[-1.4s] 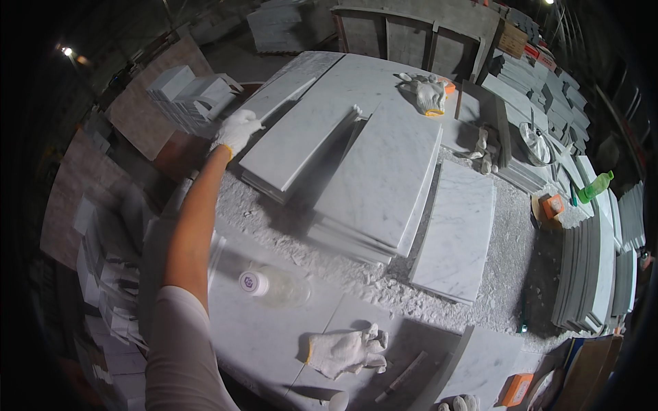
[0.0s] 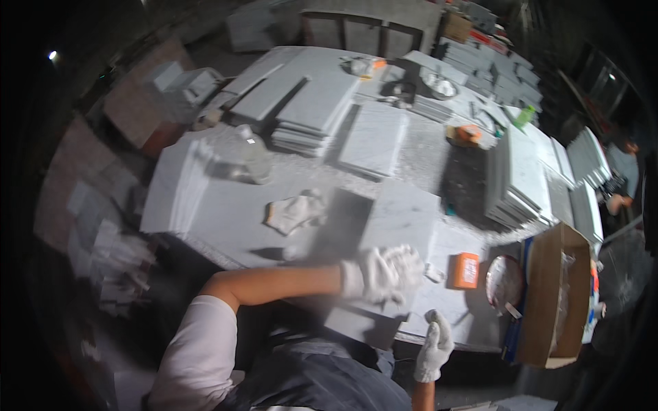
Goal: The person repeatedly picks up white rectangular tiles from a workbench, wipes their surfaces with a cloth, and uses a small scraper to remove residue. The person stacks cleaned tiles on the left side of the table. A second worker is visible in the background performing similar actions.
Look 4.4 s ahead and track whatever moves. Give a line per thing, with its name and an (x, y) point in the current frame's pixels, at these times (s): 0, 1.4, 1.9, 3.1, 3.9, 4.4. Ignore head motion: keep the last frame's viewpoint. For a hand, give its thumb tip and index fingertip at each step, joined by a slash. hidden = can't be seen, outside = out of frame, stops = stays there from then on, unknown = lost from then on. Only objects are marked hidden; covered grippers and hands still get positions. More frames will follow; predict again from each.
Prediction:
small translucent squeeze bottle: (292, 253) (292, 253) (292, 253) (292, 253) (333, 255) (364, 243)
left hand: (396, 298)/(418, 275) (418, 234)/(433, 204) (376, 302)/(383, 274) (316, 297)/(300, 272) (341, 267)/(338, 249) (372, 255)/(357, 226)
right hand: (434, 324)/(432, 313) (413, 311)/(421, 299) (414, 307)/(417, 297) (419, 316)/(427, 301) (411, 316)/(416, 304) (504, 321)/(515, 311)

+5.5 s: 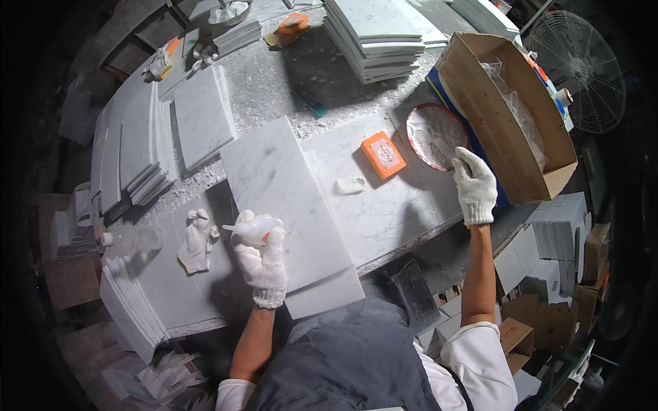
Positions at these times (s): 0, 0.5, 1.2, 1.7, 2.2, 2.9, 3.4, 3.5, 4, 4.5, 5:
small translucent squeeze bottle: (257, 228) (256, 228) (258, 227) (260, 225) (263, 225) (263, 225) (261, 225) (261, 223) (250, 149) (255, 141) (260, 136)
flat metal scraper blade: (439, 156) (430, 149) (431, 145) (321, 130) (304, 128) (299, 127) (308, 111) (319, 119) (345, 152) stops
left hand: (274, 230)/(240, 214) (277, 230)/(245, 215) (280, 230)/(252, 215) (283, 228)/(253, 213) (287, 228)/(257, 212) (287, 229)/(257, 212) (283, 228)/(256, 212) (279, 223)/(256, 207) (261, 147)/(249, 127) (253, 133)/(251, 127) (251, 132)/(253, 131)
right hand: (455, 160)/(458, 152) (441, 157)/(443, 149) (444, 156)/(444, 148) (338, 138)/(337, 130) (320, 137)/(321, 121) (312, 125)/(312, 120) (324, 114)/(323, 109) (336, 126)/(338, 118) (359, 169)/(362, 156) stops

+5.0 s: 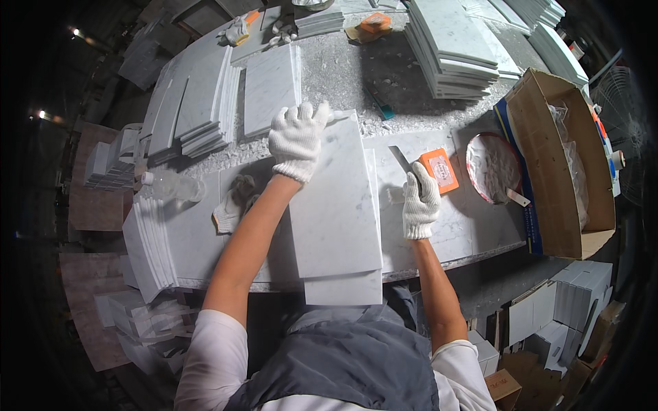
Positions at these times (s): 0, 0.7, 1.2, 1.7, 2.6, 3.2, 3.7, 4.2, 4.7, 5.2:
small translucent squeeze bottle: (326, 122) (328, 123) (327, 123) (307, 119) (276, 211) (264, 258) (253, 253) (244, 248) (237, 250) (239, 249)
flat metal scraper blade: (400, 159) (400, 159) (400, 159) (402, 160) (412, 154) stops
left hand: (317, 116)/(319, 116) (320, 121)/(322, 109) (319, 118)/(323, 113) (309, 122)/(303, 109) (259, 248)/(246, 249) (256, 270)/(225, 264) (264, 269)/(269, 251) (253, 253)/(239, 246) (247, 251)/(240, 250) (250, 251)/(230, 246)
right hand: (410, 176)/(417, 166) (410, 176)/(417, 166) (410, 176)/(416, 166) (411, 175)/(417, 165) (422, 171)/(426, 159) stops

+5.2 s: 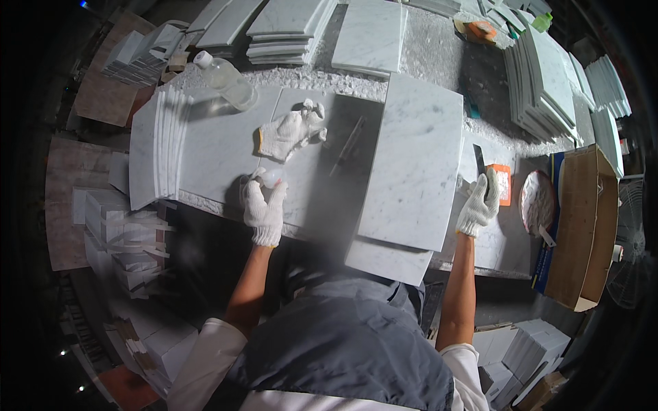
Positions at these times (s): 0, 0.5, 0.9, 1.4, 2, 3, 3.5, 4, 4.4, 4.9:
flat metal scraper blade: (479, 159) (474, 161) (472, 161) (466, 162) (467, 162) (443, 92) (442, 89) (440, 98) (439, 95) (483, 125)
left hand: (280, 185)/(260, 173) (342, 198)/(330, 172) (412, 158)/(419, 127) (448, 119)/(454, 88) (454, 88)/(448, 69) (446, 180)/(444, 148) (447, 179)/(443, 149) (444, 179)/(443, 149) (446, 177)/(442, 147) (447, 191)/(450, 159)
right hand: (482, 176)/(489, 172) (473, 183)/(485, 178) (472, 183)/(482, 173) (467, 181)/(478, 170) (469, 182)/(479, 172) (463, 102)/(458, 94) (462, 101)/(457, 90) (458, 110)/(454, 100) (461, 107)/(453, 96) (492, 151)/(490, 139)

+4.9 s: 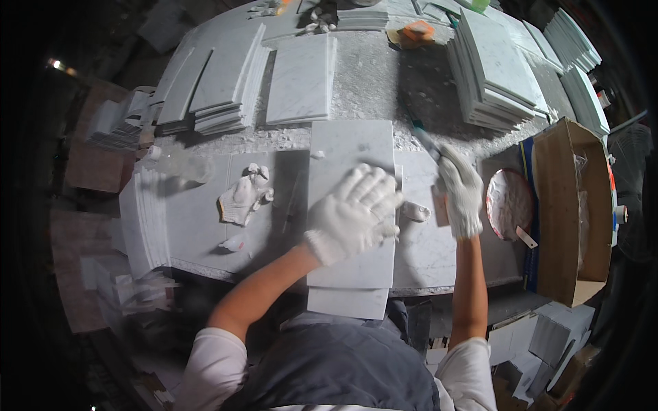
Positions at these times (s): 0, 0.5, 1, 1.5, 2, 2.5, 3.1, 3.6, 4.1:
flat metal scraper blade: (426, 142) (454, 235) (441, 236) (449, 230) (445, 240) (450, 244) (421, 218) (374, 244) (365, 250)
left hand: (393, 225)/(392, 191) (376, 128)/(369, 106) (377, 131)/(368, 120) (431, 288)/(444, 260) (410, 247)/(408, 216) (367, 161)/(350, 131) (344, 236)/(333, 234) (363, 266)/(365, 258) (367, 266)/(349, 271)
right hand: (441, 167)/(438, 153) (449, 259)/(455, 244) (439, 258)/(445, 243) (445, 259)/(448, 243) (444, 260)/(447, 243) (444, 268)/(449, 248) (421, 253)/(429, 228) (386, 264)/(399, 233) (378, 277)/(383, 248)

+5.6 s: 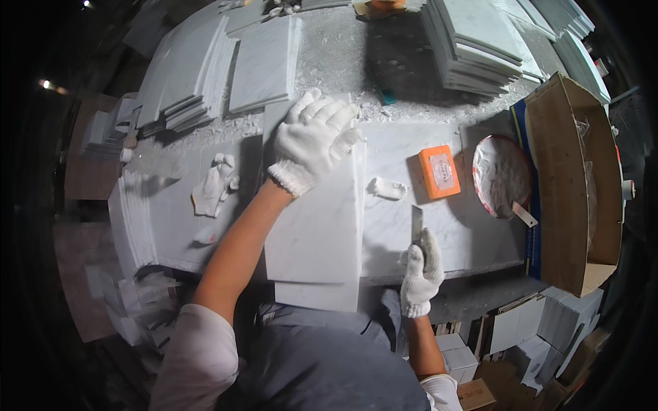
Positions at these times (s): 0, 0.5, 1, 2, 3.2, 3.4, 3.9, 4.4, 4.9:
white rectangular marble tile: (311, 190) (311, 190) (311, 190) (315, 188) (312, 190) (312, 190) (308, 191) (298, 196) (194, 164)
flat metal scraper blade: (416, 224) (435, 236) (430, 219) (339, 103) (423, 228) (394, 234) (358, 269) (378, 249) (383, 227)
left hand: (349, 137)/(350, 110) (319, 326)/(323, 314) (280, 277)/(275, 263) (305, 265)/(297, 261) (262, 245)/(260, 226) (270, 246)/(268, 227) (282, 216)/(272, 202) (281, 228)/(266, 237) (158, 187)/(170, 180)
right hand: (413, 249)/(427, 230) (415, 261)/(428, 242) (421, 238)/(426, 222) (364, 103)/(354, 93) (405, 250)/(400, 237) (387, 253)/(382, 241) (356, 265)/(355, 257) (373, 267)/(371, 251) (368, 245)/(374, 228)

